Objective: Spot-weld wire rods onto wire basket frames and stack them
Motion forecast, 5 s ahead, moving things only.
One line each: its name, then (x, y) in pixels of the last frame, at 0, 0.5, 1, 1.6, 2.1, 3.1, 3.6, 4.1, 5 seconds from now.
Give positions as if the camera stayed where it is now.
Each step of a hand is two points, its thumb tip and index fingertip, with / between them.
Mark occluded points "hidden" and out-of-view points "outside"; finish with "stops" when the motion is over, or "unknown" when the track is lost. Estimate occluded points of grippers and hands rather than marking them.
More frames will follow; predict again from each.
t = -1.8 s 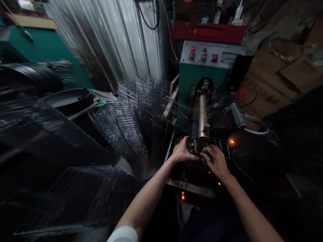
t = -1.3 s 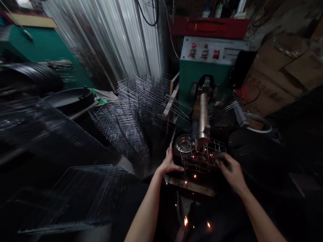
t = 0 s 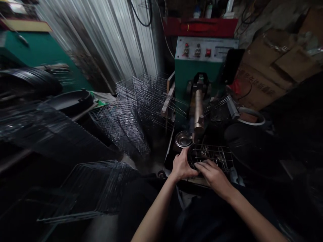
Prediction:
rectangular wire basket: (209, 161) (211, 156) (210, 155) (203, 148) (201, 144) (189, 154) (201, 171) (211, 161) (209, 155)
left hand: (197, 172)/(190, 146) (198, 166)/(191, 142) (199, 163)/(190, 141) (196, 153)/(188, 134) (194, 148)/(188, 129) (177, 165)/(169, 149) unknown
right hand: (202, 171)/(192, 165) (202, 164)/(193, 160) (201, 161)/(194, 158) (199, 149)/(198, 148) (199, 144)/(198, 145) (218, 171)/(208, 163) (193, 179)/(191, 179) (203, 168)/(193, 163) (200, 160)/(194, 159)

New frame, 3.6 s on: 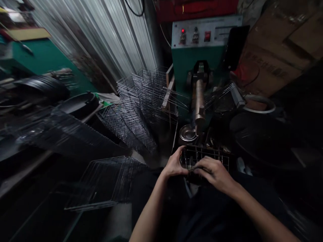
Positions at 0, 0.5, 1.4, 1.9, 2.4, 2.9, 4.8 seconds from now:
rectangular wire basket: (204, 163) (215, 153) (212, 147) (207, 143) (206, 137) stops
right hand: (197, 172)/(194, 172) (207, 161)/(197, 156) (204, 153)/(197, 152) (201, 144)/(198, 142) (203, 138)/(202, 138) (202, 137)/(200, 138) unknown

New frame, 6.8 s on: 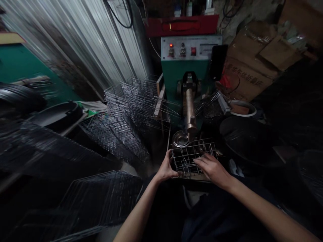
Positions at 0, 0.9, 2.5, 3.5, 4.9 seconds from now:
rectangular wire basket: (194, 157) (190, 150) hidden (195, 165) (192, 155)
bunch of short bent wire pieces: (201, 159) (197, 147) (227, 153) (201, 169) (196, 153)
right hand: (201, 165)/(192, 161) (196, 152)/(195, 153) (224, 159)/(225, 155) (203, 175)/(194, 173) (198, 157)/(191, 154)

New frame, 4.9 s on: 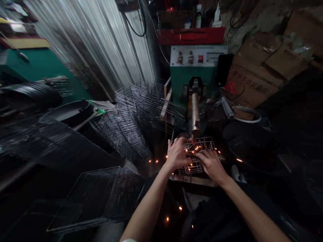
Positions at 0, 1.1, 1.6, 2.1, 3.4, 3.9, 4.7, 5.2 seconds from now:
rectangular wire basket: (195, 155) hidden (199, 171) (195, 164) (195, 151) (191, 147) (190, 145) (195, 173)
bunch of short bent wire pieces: (199, 154) (225, 151) (218, 172) (199, 168) (200, 153) (207, 152) (220, 151) (217, 174)
right hand: (200, 158)/(194, 155) (220, 152)/(222, 151) (217, 173)/(214, 172) (200, 172)/(194, 168) (199, 156)/(196, 154) (198, 146)/(198, 146) (215, 153)/(216, 148) (221, 176)/(210, 170)

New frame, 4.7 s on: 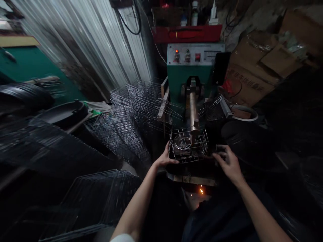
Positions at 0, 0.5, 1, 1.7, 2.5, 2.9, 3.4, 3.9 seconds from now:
rectangular wire basket: (189, 145) (194, 174) (196, 166) (196, 157) (192, 150) (191, 148) (190, 145) (192, 145)
bunch of short bent wire pieces: (220, 151) (217, 175) (200, 166) (200, 157) hidden hidden hidden hidden
left hand: (179, 161)/(169, 138) (180, 183)/(177, 154) (190, 175)/(185, 146) (191, 162)/(185, 139) (190, 153)/(184, 130) (188, 152)/(186, 137) (188, 146)/(185, 132) (181, 131)/(179, 128)
right hand: (214, 153)/(215, 148) (222, 178)/(210, 171) (201, 173)/(192, 167) (200, 161)/(193, 158) (197, 149)/(198, 148) (199, 148)/(197, 147) (197, 143)/(196, 144) (209, 126)/(208, 125)

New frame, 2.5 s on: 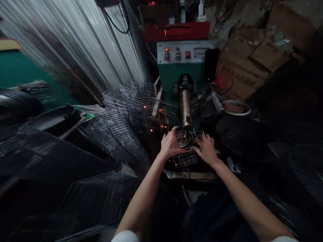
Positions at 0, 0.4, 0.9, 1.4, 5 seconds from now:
left hand: (185, 150)/(178, 127) (183, 149)/(181, 134) (183, 143)/(180, 130) (175, 129)/(173, 126) (146, 113)/(146, 112)
right hand: (191, 146)/(193, 144) (193, 145)/(192, 144) (192, 140)/(190, 140) (202, 123)/(202, 121) (223, 176)/(223, 181)

